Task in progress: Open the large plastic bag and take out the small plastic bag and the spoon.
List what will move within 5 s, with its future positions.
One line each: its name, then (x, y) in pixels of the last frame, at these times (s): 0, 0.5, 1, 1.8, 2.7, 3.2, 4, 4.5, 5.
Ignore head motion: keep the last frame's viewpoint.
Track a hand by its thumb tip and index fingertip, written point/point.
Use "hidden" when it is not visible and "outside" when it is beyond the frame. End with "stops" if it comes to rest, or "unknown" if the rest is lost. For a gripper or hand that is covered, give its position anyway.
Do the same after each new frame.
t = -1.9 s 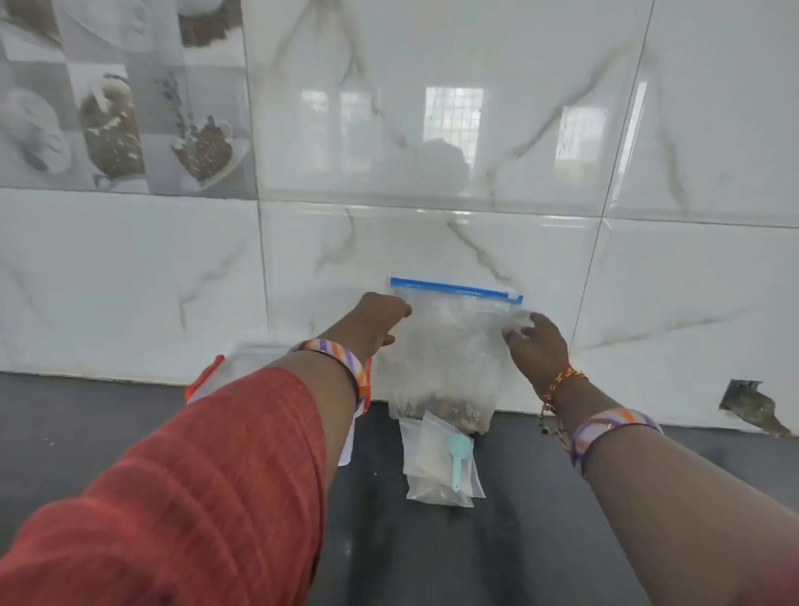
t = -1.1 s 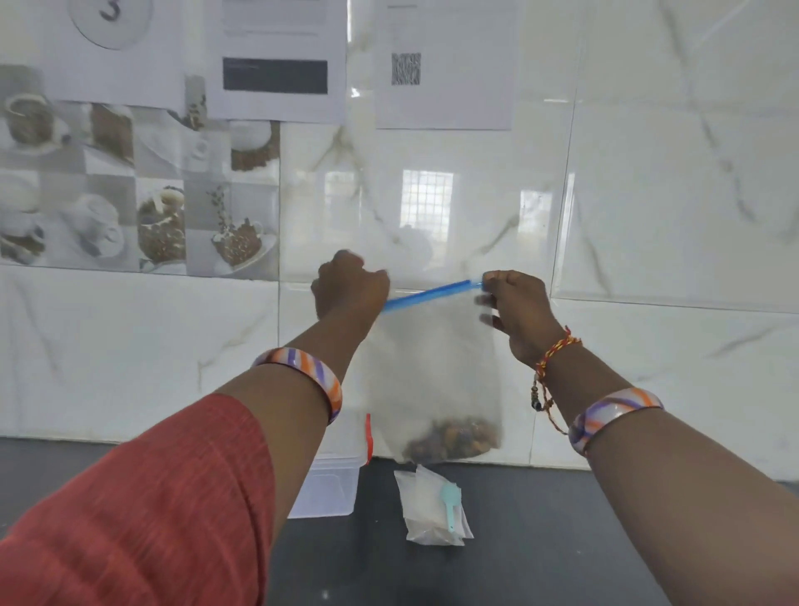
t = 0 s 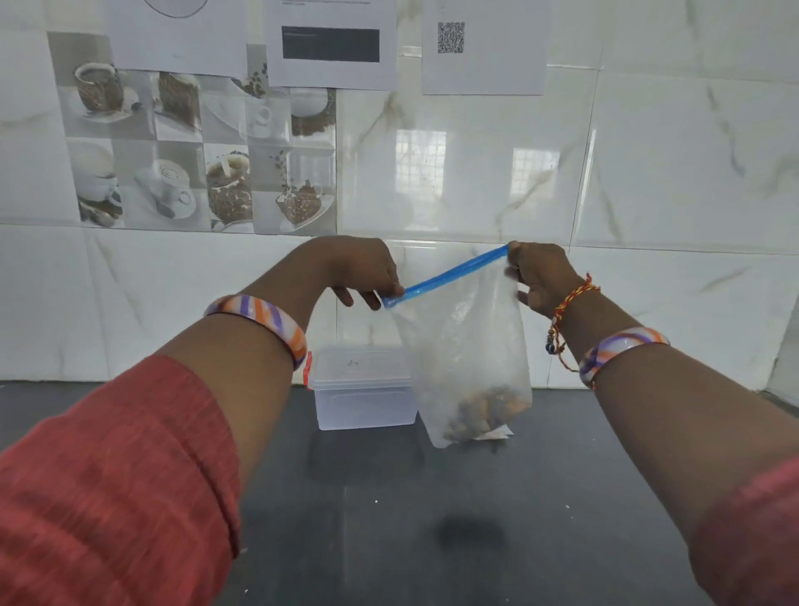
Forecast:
large clear bag with blue zipper: (464, 350) (401, 381) (380, 429) (389, 437) (390, 425) (390, 445) (439, 452) (426, 464) (422, 489)
left hand: (405, 282)/(398, 298) (414, 305)/(403, 312) (367, 346)/(360, 318) (380, 343)/(378, 335) (377, 378)/(382, 367) (370, 393)/(374, 389) (427, 412)/(420, 431) (395, 459)/(418, 437) (403, 441)/(405, 427)
right hand: (502, 249)/(502, 247) (446, 265)/(439, 273) (405, 344)/(398, 340) (406, 373)/(399, 391) (432, 371)/(419, 360) (415, 401)/(393, 387) (459, 392)/(457, 396) unknown

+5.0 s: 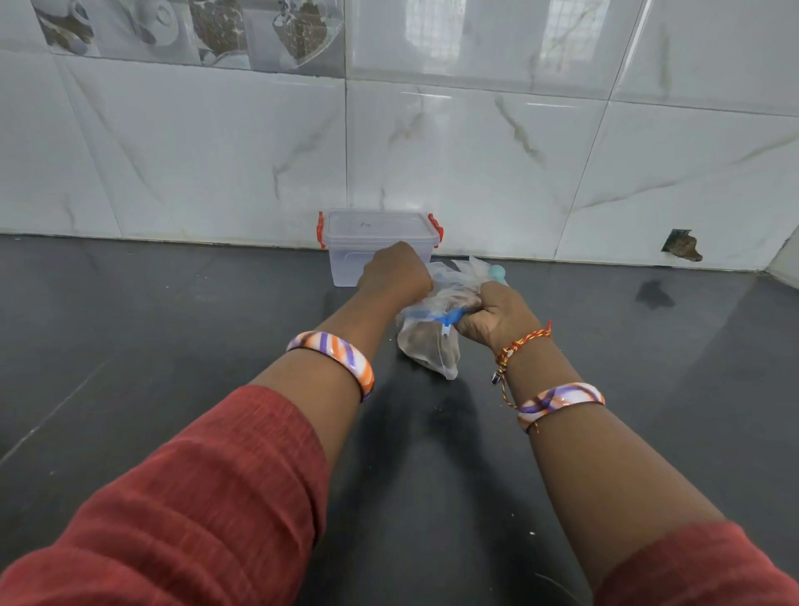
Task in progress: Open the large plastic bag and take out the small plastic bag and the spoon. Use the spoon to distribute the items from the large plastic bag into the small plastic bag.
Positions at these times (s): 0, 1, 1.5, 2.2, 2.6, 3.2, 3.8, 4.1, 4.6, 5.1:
large clear bag with blue zipper: (434, 325) (394, 287) (394, 269) stops
small teal plastic spoon: (497, 274) (497, 274) (496, 273) (494, 271) (533, 244) (544, 230) (534, 205) (526, 206) (530, 205) (533, 206)
small clear zip bag: hidden hidden hidden (489, 273) (514, 238) (541, 246) (533, 239) (522, 242) (514, 238) (512, 231)
left hand: (418, 285)/(420, 276) (407, 260)/(430, 231) (507, 253)/(509, 247) (482, 284)/(469, 279) (508, 257)/(504, 255) (512, 246)/(522, 242) (519, 232)/(523, 227) (517, 223)/(519, 224) (506, 230)/(511, 233) (514, 256)/(491, 204)
right hand: (463, 294)/(438, 280) (410, 283)/(429, 253) (515, 257)/(503, 247) (502, 274)/(504, 272) (514, 243)/(524, 254) (531, 253)/(563, 243) (517, 213)/(533, 231) (511, 220)/(520, 232) (526, 229)/(526, 231) (518, 233)/(528, 238)

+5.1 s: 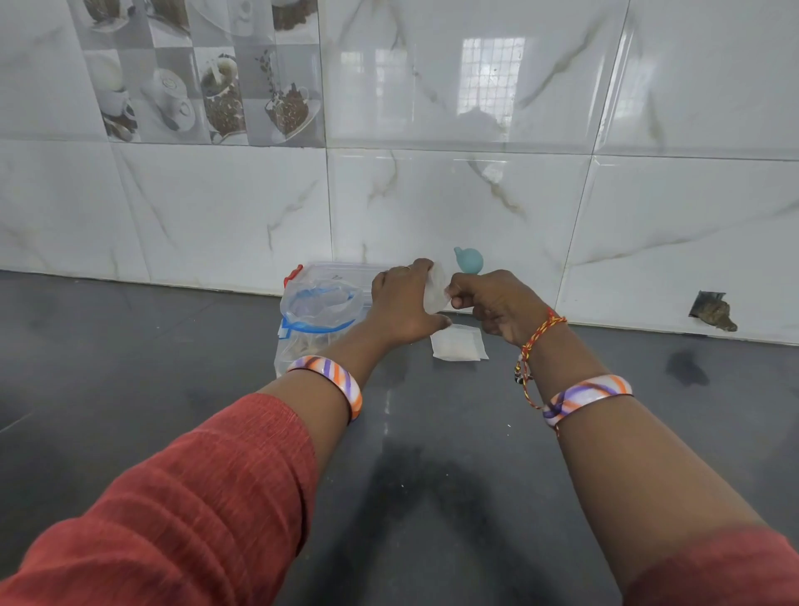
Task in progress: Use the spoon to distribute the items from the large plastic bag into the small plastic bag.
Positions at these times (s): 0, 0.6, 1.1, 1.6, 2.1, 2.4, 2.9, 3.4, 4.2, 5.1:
large clear bag with blue zipper: (315, 325) (315, 325) (315, 325) (315, 325) (315, 325) (315, 325) (315, 325) (301, 350) (338, 351) (329, 347)
small teal plastic spoon: (471, 264) (456, 267) (445, 272) (448, 258) (433, 259) (405, 255) (334, 274) (316, 328) hidden (367, 349)
small clear zip bag: (437, 290) (429, 304) (436, 305) (425, 299) (424, 296) (390, 284) (289, 278) (275, 366) hidden (296, 308)
left hand: (450, 316)/(431, 261) (434, 324)/(434, 279) (432, 326)/(430, 323) (428, 334)/(434, 309) (430, 325)/(427, 302) (384, 308)/(394, 275) (312, 294)/(282, 281) (298, 352)/(282, 340) (350, 333)/(342, 307) (314, 320)/(290, 284)
right hand: (447, 292)/(455, 297) (427, 306)/(436, 298) (441, 313)/(439, 302) (431, 285)/(428, 285) (415, 293)/(436, 271) (386, 282)/(397, 276) (349, 282)/(333, 274) (325, 300)/(323, 292) (352, 349)/(361, 351) (384, 357)/(382, 359)

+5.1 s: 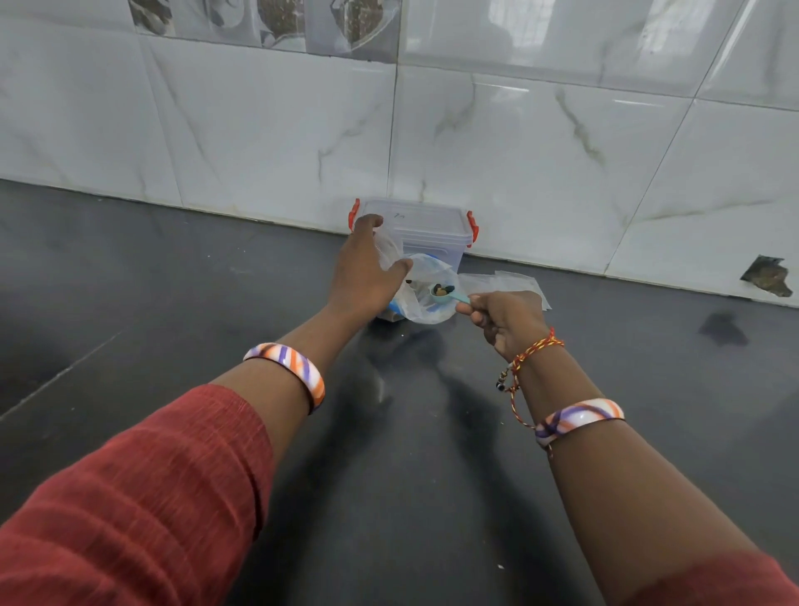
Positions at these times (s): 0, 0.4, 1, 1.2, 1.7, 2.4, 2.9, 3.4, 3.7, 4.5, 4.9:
large clear bag with blue zipper: (422, 290) (432, 294) (432, 294) (432, 294) (432, 294) (424, 288) (418, 286) (431, 300) (452, 313) stops
small teal plastic spoon: (452, 294) (479, 277) (446, 257) (447, 246) (425, 290) (426, 294) (426, 297) (441, 305) (466, 306) (433, 270) (466, 280)
small clear zip bag: (388, 247) (403, 294) (420, 287) (416, 275) (386, 270) (427, 233) (385, 250) (380, 274) (398, 309) (414, 307) (407, 275)
left hand: (410, 261)/(380, 221) (430, 322)/(399, 269) (460, 295)/(422, 257) (442, 283)/(407, 248) (407, 295)/(365, 266) (429, 260)/(408, 220) (406, 273)/(368, 233) (405, 290)/(365, 255) (429, 330)/(392, 283) (453, 301)/(412, 259) (429, 280)/(386, 245)
right hand: (472, 303)/(466, 304) (509, 287)/(498, 287) (486, 272)/(461, 252) (493, 249)/(470, 245) (444, 294)/(438, 289) (437, 301)/(431, 300) (438, 300)/(435, 301) (469, 314)/(457, 311) (502, 319)/(483, 311) (482, 289)/(448, 267) (504, 298)/(489, 288)

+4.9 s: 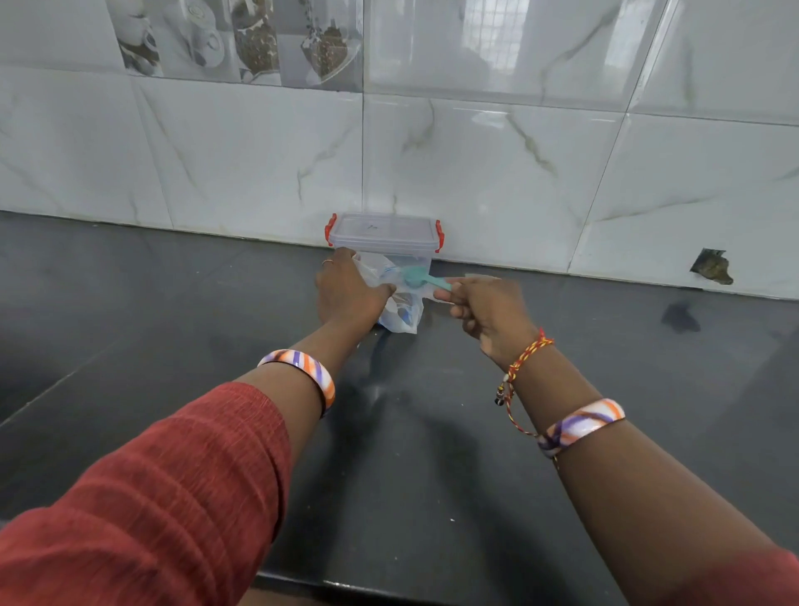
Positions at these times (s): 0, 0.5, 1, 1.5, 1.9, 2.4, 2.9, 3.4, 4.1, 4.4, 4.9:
large clear bag with blue zipper: (399, 300) (399, 300) (379, 281) (381, 288) (375, 286) stops
small teal plastic spoon: (423, 279) (389, 302) (393, 307) (396, 301) (419, 302) (381, 280) (413, 279) (393, 306) stops
small clear zip bag: (373, 277) (340, 299) (364, 265) (349, 275) (352, 300) (382, 315) (371, 316) (369, 344) (388, 362) stops
left hand: (392, 280)/(354, 252) (350, 305)/(321, 283) (375, 273)/(353, 254) (371, 274)/(334, 258) (371, 307)/(340, 281) (406, 308)/(369, 279) (392, 314)/(373, 289) (367, 322)/(370, 316) (384, 337)/(387, 329) (382, 337)/(385, 330) (378, 335)/(384, 329)
right hand: (457, 293)/(444, 285) (396, 297)/(396, 294) (401, 310)/(397, 308) (420, 305)/(410, 303) (449, 306)/(436, 303) (416, 293)/(394, 272) (441, 300)/(432, 293) (395, 312)/(395, 321) (392, 338)/(392, 337) (391, 340)/(392, 337) (399, 337)/(395, 334)

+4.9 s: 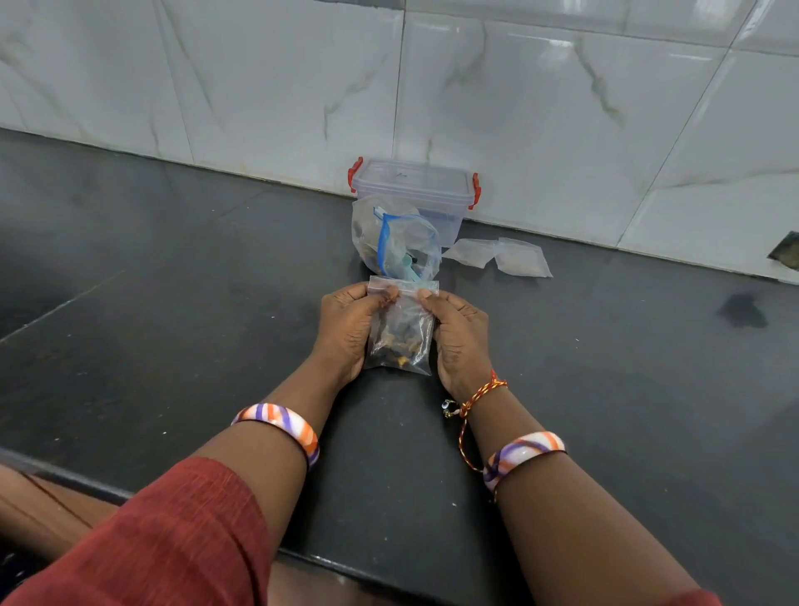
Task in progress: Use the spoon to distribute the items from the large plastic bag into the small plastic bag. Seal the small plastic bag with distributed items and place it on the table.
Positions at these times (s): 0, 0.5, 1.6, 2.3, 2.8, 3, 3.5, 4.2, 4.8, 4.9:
large clear bag with blue zipper: (395, 240) (395, 240) (395, 238) (334, 245) stops
small clear zip bag: (402, 326) (402, 323) (440, 278) (408, 273) (420, 254) (424, 233) (421, 226) (426, 234) stops
small clear zip bag: (472, 252) (472, 252) (472, 252) (472, 252) (472, 252) (472, 252) (476, 246) (476, 297) (449, 293) (459, 294)
left hand: (393, 292)/(401, 286) (403, 291)/(406, 286) (372, 243)/(359, 235) (318, 252)/(277, 236) (418, 286)/(425, 275) (420, 271)/(427, 260) (421, 265)/(433, 255) (456, 289)/(460, 294) (439, 321)/(450, 322) (442, 322)/(447, 322)
right hand: (417, 296)/(413, 293) (414, 293)/(410, 294) (462, 260)/(451, 258) (427, 273)/(425, 259) (437, 285)/(446, 265) (441, 260)/(445, 245) (465, 258)/(460, 253) (508, 313)/(481, 305) (451, 325)/(447, 317) (457, 324)/(451, 320)

